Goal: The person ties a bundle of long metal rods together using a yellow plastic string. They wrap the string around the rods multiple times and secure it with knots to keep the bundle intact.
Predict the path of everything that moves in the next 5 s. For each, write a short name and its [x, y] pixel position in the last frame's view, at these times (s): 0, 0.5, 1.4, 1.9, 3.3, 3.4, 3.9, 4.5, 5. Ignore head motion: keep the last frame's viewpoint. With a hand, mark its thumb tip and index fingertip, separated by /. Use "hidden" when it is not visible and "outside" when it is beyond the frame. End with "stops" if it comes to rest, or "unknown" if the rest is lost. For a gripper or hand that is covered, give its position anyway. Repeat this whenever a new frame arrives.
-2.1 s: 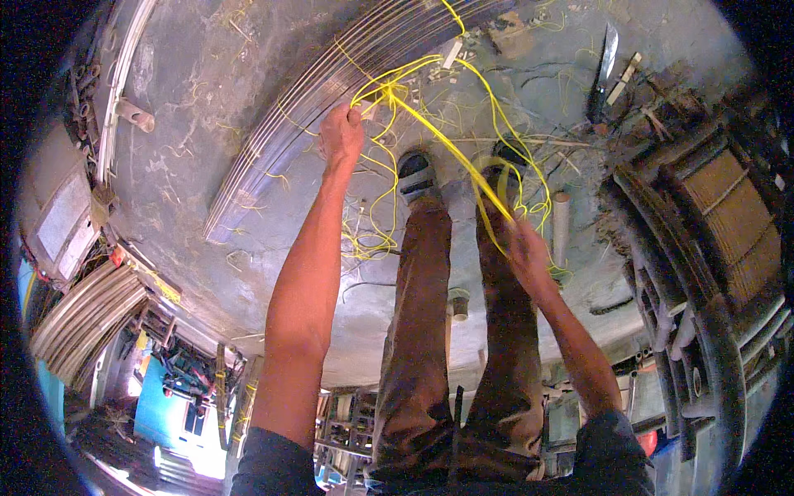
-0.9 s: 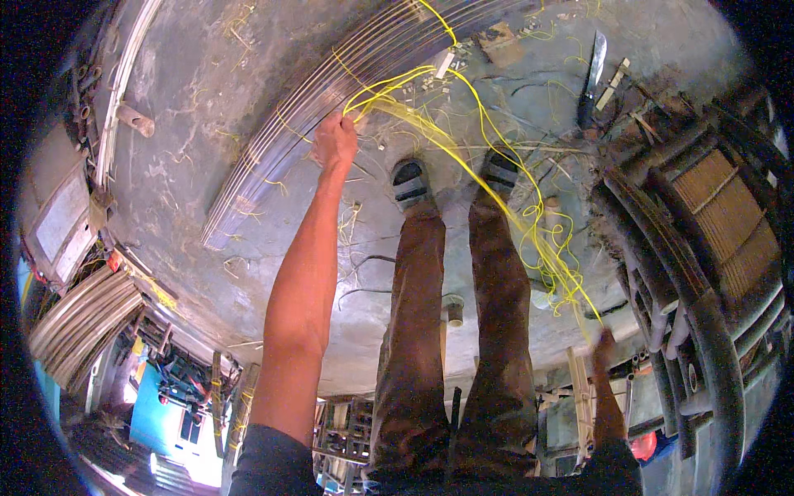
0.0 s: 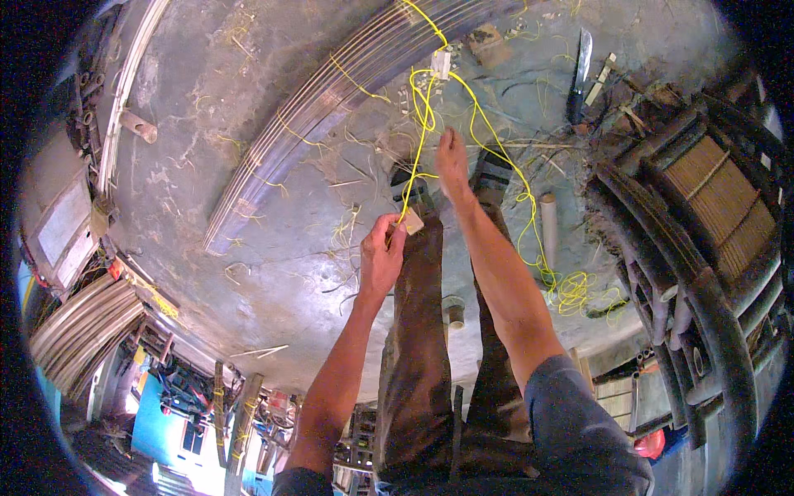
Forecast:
yellow plastic string: [422, 124] [407, 142] [417, 89] [406, 91] [414, 101] [414, 100] [442, 122] [470, 136] [433, 233]
small wooden toggle block: [412, 222] [353, 200] [353, 143] [378, 109] [398, 99] [407, 94] [440, 100] [434, 115] [409, 251]
left hand: [401, 225]/[397, 218] [373, 261]/[372, 253] [363, 152]/[361, 153] [356, 135]/[350, 132] [380, 122]/[386, 126] [377, 121]/[384, 126] [418, 117]/[427, 130] [373, 125]/[382, 130] [388, 236]/[399, 242]
right hand: [443, 131]/[441, 133] [444, 104]/[454, 92] [497, 114]/[496, 112] [419, 92]/[417, 93] [437, 103]/[441, 106] [446, 115]/[449, 118] [450, 147]/[452, 145] [530, 256]/[523, 258] [417, 354]/[423, 350]

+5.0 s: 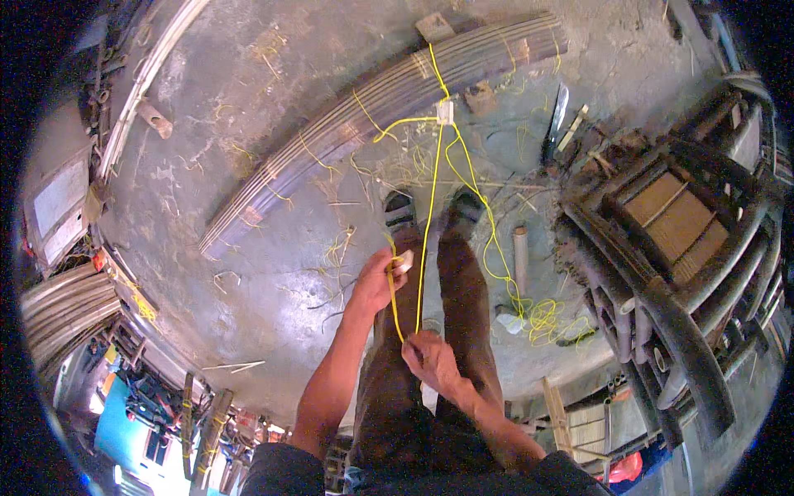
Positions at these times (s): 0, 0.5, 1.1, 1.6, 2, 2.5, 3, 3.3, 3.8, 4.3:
yellow plastic string: [424, 248] [391, 332] [284, 348] [224, 293] [229, 252] [220, 236] [197, 240] [208, 239] [231, 228] [230, 227]
small wooden toggle block: [402, 263] [307, 294] [231, 290] [214, 286] [221, 240] [208, 227] [198, 221] [230, 220] [211, 208] [211, 213]
left hand: [386, 249]/[394, 256] [295, 306]/[303, 311] [227, 301]/[234, 305] [210, 291]/[217, 297] [222, 255]/[233, 253] [205, 233]/[209, 232] [186, 255]/[187, 251] [197, 262]/[200, 260] [223, 254]/[224, 249] [225, 250]/[225, 243]
right hand: [406, 348]/[411, 345] [468, 336]/[470, 329] [297, 369]/[300, 363] [224, 294]/[212, 271] [217, 247]/[222, 229] [205, 224]/[206, 215] [190, 229]/[188, 211] [221, 218]/[223, 212] [199, 212]/[204, 204] [200, 220]/[206, 213]

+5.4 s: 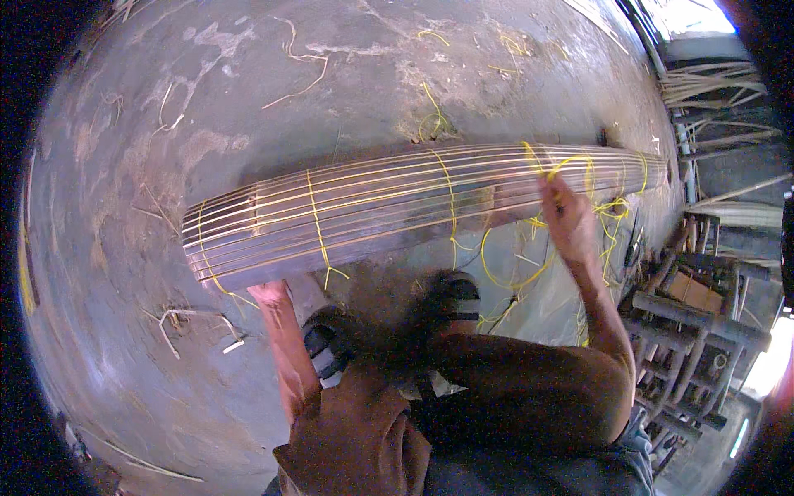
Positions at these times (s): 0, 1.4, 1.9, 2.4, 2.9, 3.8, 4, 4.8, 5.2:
yellow plastic string: [564, 167] [472, 274] [464, 217] [435, 211] [421, 197] [416, 202] [423, 204] [423, 199] [423, 197]
bundle of long slats: [428, 198] [567, 207] [567, 207] [511, 187] [496, 193] stops
small wooden toggle block: hidden [472, 282] [467, 273] [464, 266] hidden hidden hidden hidden hidden
left hand: [253, 255]/[251, 239] [471, 294]/[475, 267] [445, 304]/[457, 282] [386, 221]/[406, 196] [408, 208]/[392, 199] [413, 216]/[398, 199] [407, 215]/[394, 200] stops
right hand: [544, 186]/[544, 180] [478, 297]/[475, 283] [467, 257]/[456, 254] [417, 250]/[418, 246] [411, 229]/[399, 233] [405, 230]/[392, 230] [413, 228]/[398, 226] [409, 220]/[399, 224] [411, 220]/[403, 222]

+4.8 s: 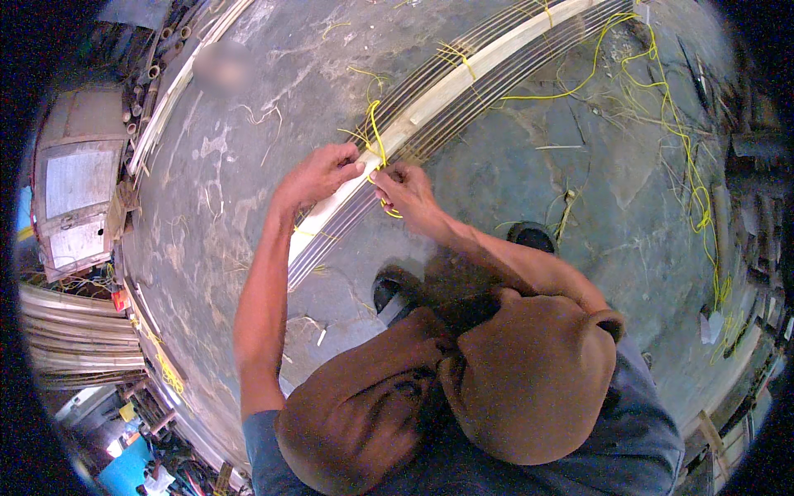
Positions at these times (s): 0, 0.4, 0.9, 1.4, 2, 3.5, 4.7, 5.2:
yellow plastic string: [380, 149] [380, 147] [382, 149] [390, 149] [401, 142] [360, 152] [389, 145] [393, 119]
bundle of long slats: [424, 107] [423, 104] [426, 105] [426, 111] [418, 109] [383, 138] [416, 107] [416, 107]
small wooden toggle block: hidden hidden hidden hidden hidden [376, 190] [381, 181] [402, 182]
left hand: [362, 168]/[354, 168] [361, 166]/[348, 168] [361, 166]/[351, 169] [364, 177]/[360, 172] [371, 188]/[367, 176] [360, 196]/[354, 179] [358, 125]/[359, 137] [375, 151]/[372, 160]
right hand: [375, 172]/[377, 180] [378, 171]/[381, 176] [380, 181]/[382, 178] [380, 177]/[383, 179] [392, 175]/[391, 171] [301, 90]/[318, 93] [407, 157]/[422, 177] [334, 53]/[356, 50]

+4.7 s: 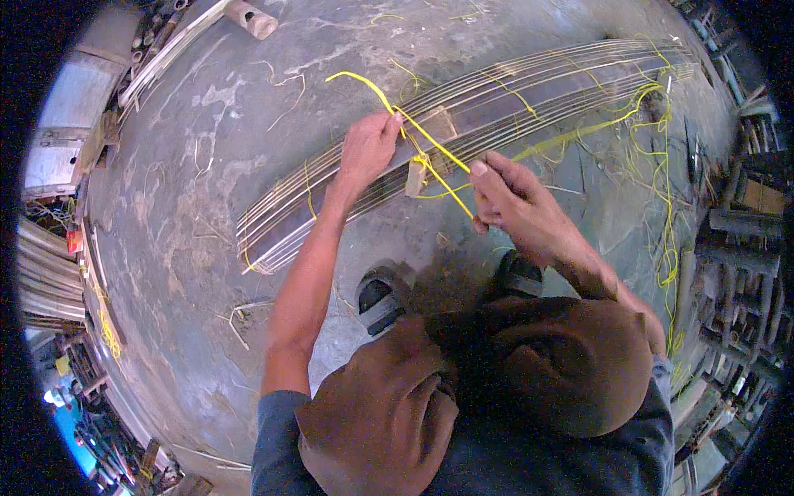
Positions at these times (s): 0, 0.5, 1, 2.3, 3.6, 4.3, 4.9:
yellow plastic string: [434, 146] [438, 124] [380, 131] [431, 122] [452, 132] [456, 127] [438, 151]
bundle of long slats: [465, 120] [465, 120] [465, 120] [468, 117] [500, 104] [502, 104] [493, 121]
small wooden toggle block: [416, 179] [430, 185] [422, 190] [433, 182] [421, 172] [418, 178] [438, 185]
left hand: [397, 118]/[390, 131] [408, 149]/[401, 157] [395, 162]/[388, 154] [430, 129]/[428, 121] [455, 121]/[445, 127] [461, 117]/[448, 126] [413, 167]/[408, 135]
right hand: [471, 163]/[476, 186] [407, 41]/[425, 46] [402, 156]/[411, 148] [491, 102]/[496, 116] [465, 124]/[459, 130] [465, 121]/[456, 128] [486, 143]/[477, 153]

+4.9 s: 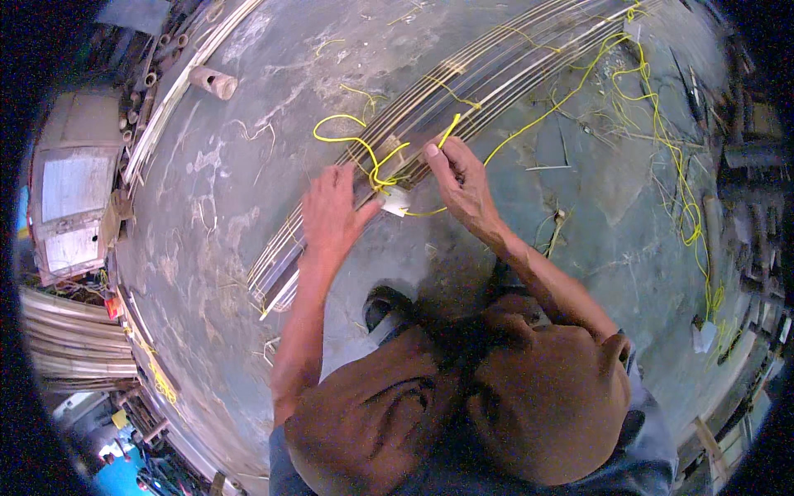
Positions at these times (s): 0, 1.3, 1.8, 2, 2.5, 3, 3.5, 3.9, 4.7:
yellow plastic string: [385, 167] [375, 169] [369, 156] [355, 168] [361, 165] [355, 162] [364, 172] [371, 175] [373, 187]
bundle of long slats: [428, 122] [404, 123] [397, 138] [388, 143] [400, 132] [394, 132] [396, 140] [400, 138] [405, 129]
small wooden toggle block: [395, 201] [394, 206] [396, 200] [382, 188] [385, 197] [384, 201] [395, 209] [408, 226] hidden
left hand: [369, 189]/[354, 161] [382, 207]/[368, 178] [366, 196]/[361, 188] [333, 176]/[334, 185] [332, 174]/[337, 177] [342, 165]/[338, 165] [350, 173]/[346, 175] [341, 168]/[341, 173] [371, 215]/[363, 202]
right hand: [429, 145]/[429, 155] [352, 135]/[356, 119] [316, 106]/[320, 106] [326, 92]/[338, 86] [366, 176]/[365, 185] [369, 179]/[365, 196] [377, 186]/[372, 201] [396, 204]/[393, 215] [387, 219]/[385, 207]

